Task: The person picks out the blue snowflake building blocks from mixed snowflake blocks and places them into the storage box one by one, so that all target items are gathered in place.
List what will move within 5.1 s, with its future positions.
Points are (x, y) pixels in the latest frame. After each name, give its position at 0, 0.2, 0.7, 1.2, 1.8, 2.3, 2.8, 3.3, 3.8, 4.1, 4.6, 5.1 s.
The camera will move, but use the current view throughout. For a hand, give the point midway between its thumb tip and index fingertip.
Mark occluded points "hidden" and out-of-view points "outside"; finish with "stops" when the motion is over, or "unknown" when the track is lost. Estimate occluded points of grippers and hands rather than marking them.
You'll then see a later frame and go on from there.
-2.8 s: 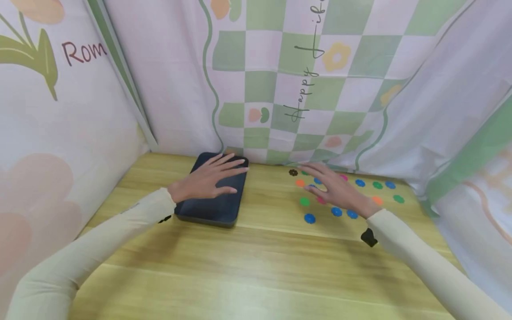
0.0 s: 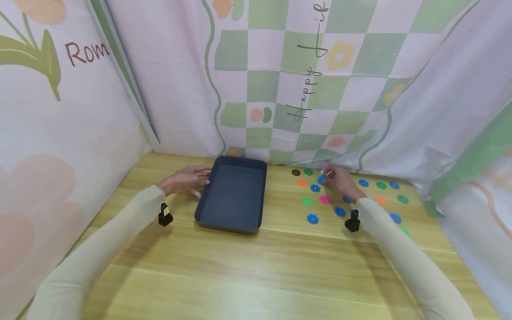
dark rectangular storage tray: (233, 195) (233, 195) (236, 196) (242, 195) (242, 196) (247, 199) stops
blue snowflake block: (322, 179) (322, 176) (307, 168) (278, 163) (253, 166) (240, 170) (236, 173) stops
left hand: (221, 175) (221, 175) (224, 175) (228, 175) (230, 176) (234, 177) stops
right hand: (334, 178) (334, 173) (320, 167) (293, 164) (267, 165) (253, 169) (249, 173) (253, 170) (264, 164) (282, 161) (321, 172) (324, 187)

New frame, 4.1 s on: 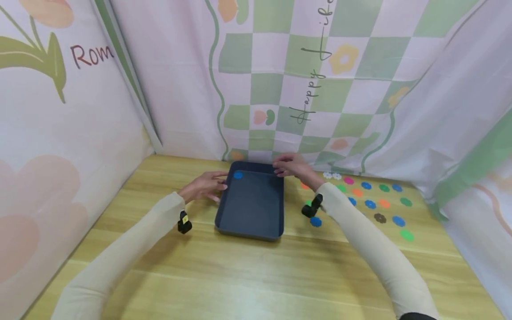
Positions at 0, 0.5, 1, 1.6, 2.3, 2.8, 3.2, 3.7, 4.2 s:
blue snowflake block: (318, 191) (318, 191) (318, 191) (320, 190) (316, 178) (301, 171) (281, 169) (255, 170) (241, 178)
right hand: (285, 163) (324, 174) (326, 190) (329, 191) (329, 175) (317, 171) (297, 167) (270, 169) (255, 176)

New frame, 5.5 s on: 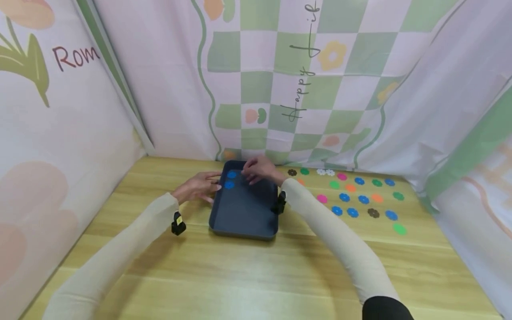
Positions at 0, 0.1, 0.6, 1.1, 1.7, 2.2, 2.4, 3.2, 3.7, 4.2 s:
blue snowflake block: (310, 219) (310, 219) (310, 219) (310, 219) (310, 219) (309, 218) (309, 216) (290, 186) (258, 179) (230, 192)
right hand: (254, 173) (259, 171) (285, 172) (307, 183) (317, 209) (318, 219) (319, 219) (303, 183) (271, 177) (244, 189)

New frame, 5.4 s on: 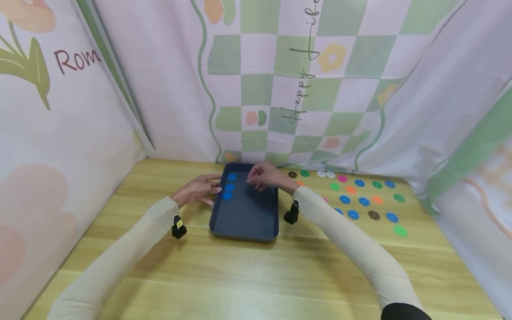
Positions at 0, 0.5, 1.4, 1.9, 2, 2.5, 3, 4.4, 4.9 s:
blue snowflake block: (339, 212) (339, 212) (339, 212) (335, 210) (335, 208) (302, 186) (258, 186) (225, 207) (225, 207)
right hand: (260, 181) (298, 175) (345, 211) (344, 213) (344, 211) (312, 183) (272, 184) (245, 193) (274, 178)

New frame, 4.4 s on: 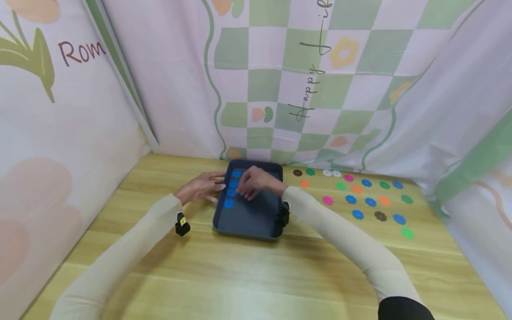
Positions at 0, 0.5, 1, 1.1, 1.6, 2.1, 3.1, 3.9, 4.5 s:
blue snowflake block: (366, 182) (366, 182) (366, 182) (366, 182) (366, 182) (368, 183) (347, 175) (271, 191) (235, 215)
right hand: (249, 191) (280, 177) (334, 179) (343, 180) (375, 177) (377, 181) (357, 173) (285, 188) (249, 211)

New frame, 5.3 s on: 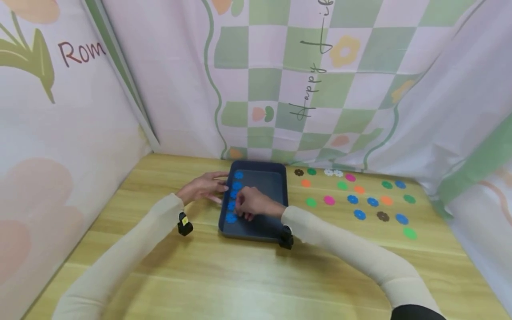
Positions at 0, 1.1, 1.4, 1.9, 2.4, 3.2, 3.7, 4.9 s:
blue snowflake block: (400, 184) (400, 184) (400, 184) hidden hidden (386, 172) (320, 171) (252, 177)
right hand: (248, 211) (324, 165) (367, 164) (407, 174) unknown

